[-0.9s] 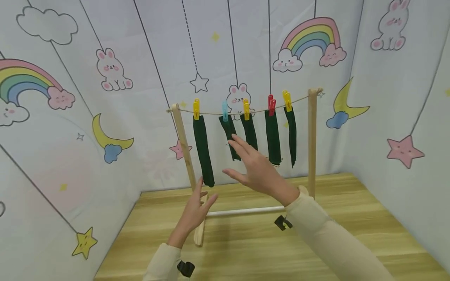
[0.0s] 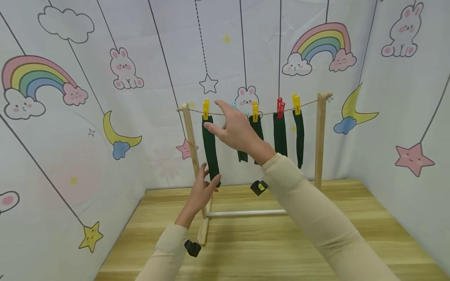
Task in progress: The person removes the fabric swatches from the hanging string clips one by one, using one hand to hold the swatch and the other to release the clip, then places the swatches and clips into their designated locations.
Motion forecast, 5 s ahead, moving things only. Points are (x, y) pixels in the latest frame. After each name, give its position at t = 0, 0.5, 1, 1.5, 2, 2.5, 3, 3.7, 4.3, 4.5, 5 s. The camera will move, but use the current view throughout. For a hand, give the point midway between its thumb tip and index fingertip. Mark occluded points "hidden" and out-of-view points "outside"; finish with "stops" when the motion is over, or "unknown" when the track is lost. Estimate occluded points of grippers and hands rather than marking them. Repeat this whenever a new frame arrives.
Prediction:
long dark green fabric strip: (210, 151) (210, 151) (210, 151) (213, 153) (212, 151) (214, 150) (216, 169) (216, 179) (217, 204) (216, 211) (218, 231)
yellow clothespin: (206, 109) (206, 109) (206, 108) (207, 109) (207, 110) (208, 109) (210, 100) (246, 136) (300, 190) (311, 214) (335, 260)
left hand: (210, 167) (210, 163) (211, 164) (212, 161) (214, 165) (213, 164) (214, 165) (214, 174) (213, 197) (214, 204) (218, 225)
right hand: (207, 115) (202, 107) (199, 106) (199, 106) (200, 106) (201, 102) (204, 94) (242, 132) (292, 187) (303, 205) (325, 254)

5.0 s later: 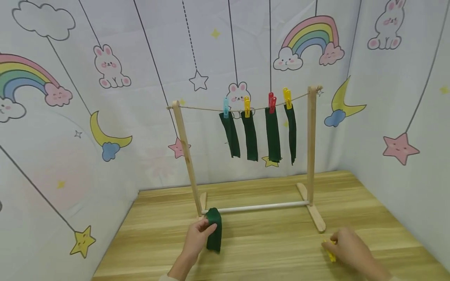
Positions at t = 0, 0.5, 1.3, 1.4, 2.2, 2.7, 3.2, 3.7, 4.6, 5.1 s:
long dark green fabric strip: (214, 229) (215, 246) (210, 250) (209, 250) (208, 251) stops
left hand: (213, 223) (213, 240) (207, 250) (206, 250) (202, 251) (202, 222) (207, 189) (214, 167) (225, 137) (228, 132)
right hand: (320, 246) (321, 246) (319, 246) (320, 246) (320, 247) (304, 212) (277, 174) (250, 145) (224, 108) (223, 98)

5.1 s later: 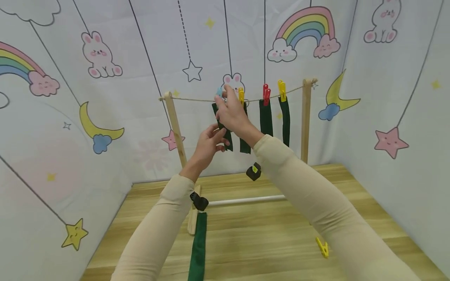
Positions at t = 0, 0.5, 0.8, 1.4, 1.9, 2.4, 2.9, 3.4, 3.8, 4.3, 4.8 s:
dark green fabric strip: (224, 129) (223, 127) (222, 126) (221, 124) (221, 126) (221, 126) (222, 135) (222, 145) (218, 154) (213, 170) (213, 190)
light blue clothespin: (219, 94) (217, 96) (217, 97) (218, 100) (218, 91) (219, 89) (231, 104) (249, 124) (268, 137) (288, 163) (308, 196)
left hand: (222, 126) (220, 125) (220, 125) (219, 124) (220, 127) (220, 126) (221, 136) (219, 145) (215, 152) (211, 167) (211, 187)
right hand: (217, 91) (215, 90) (211, 94) (212, 94) (213, 86) (216, 83) (226, 98) (244, 119) (263, 133) (281, 159) (301, 189)

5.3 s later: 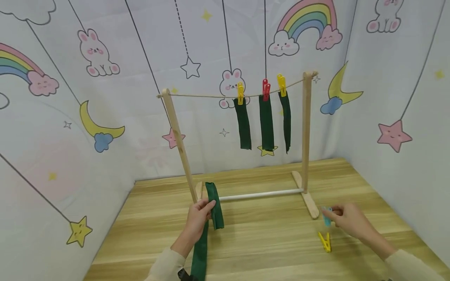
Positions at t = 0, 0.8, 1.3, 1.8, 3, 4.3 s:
dark green fabric strip: (215, 205) (217, 231) (212, 238) stops
light blue clothespin: (328, 216) (333, 242) (330, 242) stops
left hand: (212, 199) (212, 223) (209, 222) (211, 222) (209, 220) (221, 183)
right hand: (319, 209) (322, 229) (318, 229) (317, 228) (320, 220) (287, 170)

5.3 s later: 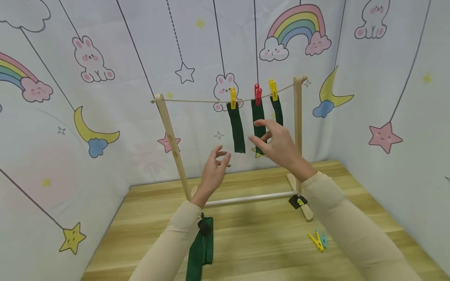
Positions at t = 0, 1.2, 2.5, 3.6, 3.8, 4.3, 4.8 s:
dark green fabric strip: (237, 128) (237, 128) (236, 126) (236, 127) (236, 128) (228, 132) (228, 151)
yellow clothespin: (233, 98) (233, 98) (233, 99) (225, 87) (226, 87) (234, 101) (254, 119)
left hand: (223, 149) (230, 132) (232, 127) (231, 129) (230, 130) (224, 134) (225, 146)
right hand: (248, 132) (231, 100) (226, 96) (220, 80) (221, 81) (229, 96) (249, 116)

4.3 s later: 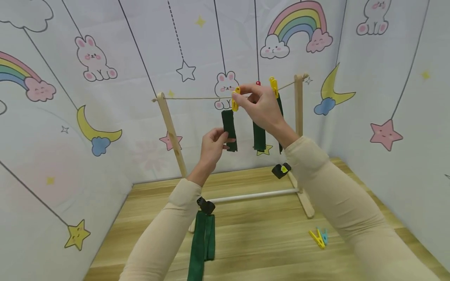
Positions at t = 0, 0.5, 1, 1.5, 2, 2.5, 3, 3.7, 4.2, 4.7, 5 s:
dark green fabric strip: (229, 130) (230, 149) (229, 168) (229, 177) (228, 191) (227, 204) (229, 219) (226, 236) stops
yellow clothespin: (236, 99) (255, 117) (282, 143) (308, 161) (322, 185) (330, 205) (334, 225) (333, 232) stops
left hand: (225, 132) (226, 144) (223, 162) (222, 169) (221, 181) (220, 193) (224, 207) (220, 224) (214, 226) stops
right hand: (230, 94) (250, 114) (276, 139) (301, 156) (315, 179) (322, 198) (325, 215) (327, 223) stops

